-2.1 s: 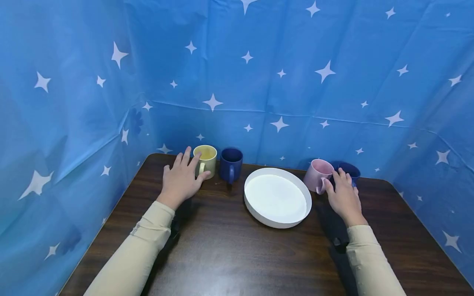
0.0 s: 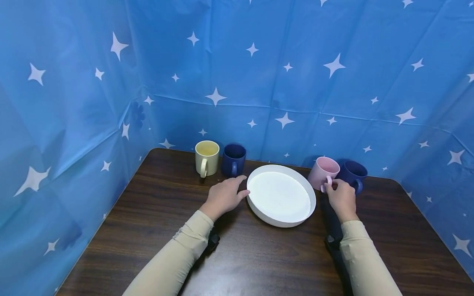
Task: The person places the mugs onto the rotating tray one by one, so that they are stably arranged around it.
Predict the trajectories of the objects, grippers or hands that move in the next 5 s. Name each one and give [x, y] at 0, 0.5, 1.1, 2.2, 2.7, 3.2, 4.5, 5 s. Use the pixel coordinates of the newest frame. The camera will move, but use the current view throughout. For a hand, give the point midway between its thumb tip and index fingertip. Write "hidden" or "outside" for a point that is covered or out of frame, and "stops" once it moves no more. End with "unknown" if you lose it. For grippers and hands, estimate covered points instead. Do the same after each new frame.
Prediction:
pink mug: [323, 173] [323, 173] [323, 173] [326, 170] [325, 166] [315, 166] [287, 172] [284, 172]
right hand: [316, 180] [315, 181] [316, 181] [322, 179] [321, 176] [315, 176] [293, 178] [292, 176]

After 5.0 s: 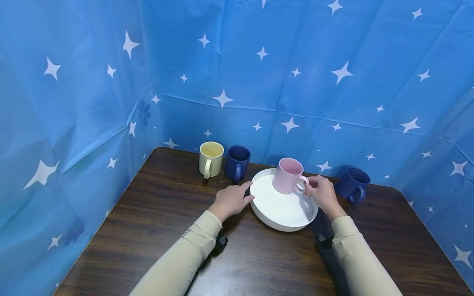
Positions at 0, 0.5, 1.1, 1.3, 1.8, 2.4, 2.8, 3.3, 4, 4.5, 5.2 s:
right hand: [295, 180] [293, 176] [293, 174] [293, 173] [293, 172] [300, 173] [327, 173] [352, 185] [349, 189] [346, 190] [343, 188]

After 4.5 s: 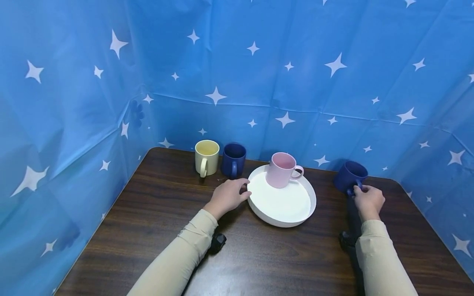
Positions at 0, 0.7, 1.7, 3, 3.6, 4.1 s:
dark blue mug: [351, 177] [348, 176] [344, 169] [323, 177] [312, 181] [306, 186]
right hand: [343, 185] [340, 182] [338, 177] [322, 185] [310, 189] [304, 193]

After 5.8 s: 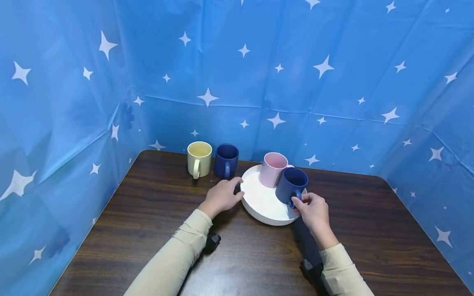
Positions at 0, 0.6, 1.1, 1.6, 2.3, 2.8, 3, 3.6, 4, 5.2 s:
left hand: [238, 184] [238, 183] [238, 183] [238, 183] [232, 179] [221, 171] [222, 171] [226, 170] stops
right hand: [286, 197] [287, 195] [287, 195] [295, 192] [290, 193] stops

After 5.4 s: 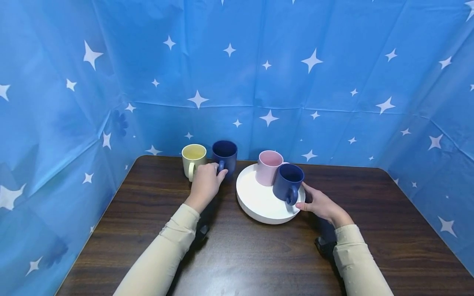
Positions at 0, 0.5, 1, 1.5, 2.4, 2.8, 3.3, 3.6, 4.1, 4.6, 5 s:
dark blue mug: [224, 157] [229, 161] [235, 165] [240, 169] [257, 182] [261, 186] [266, 192] [268, 191] [271, 194] stops
left hand: [220, 171] [221, 176] [223, 179] [224, 182] [234, 191] [238, 192] [243, 195] [244, 194] [247, 196] stops

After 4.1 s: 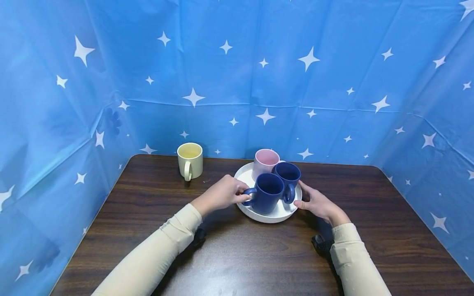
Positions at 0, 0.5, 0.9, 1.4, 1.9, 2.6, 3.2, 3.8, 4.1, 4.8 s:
left hand: [244, 195] [245, 195] [245, 196] [246, 197] [247, 198] [249, 197] [246, 191] [190, 164] [184, 172] [188, 171]

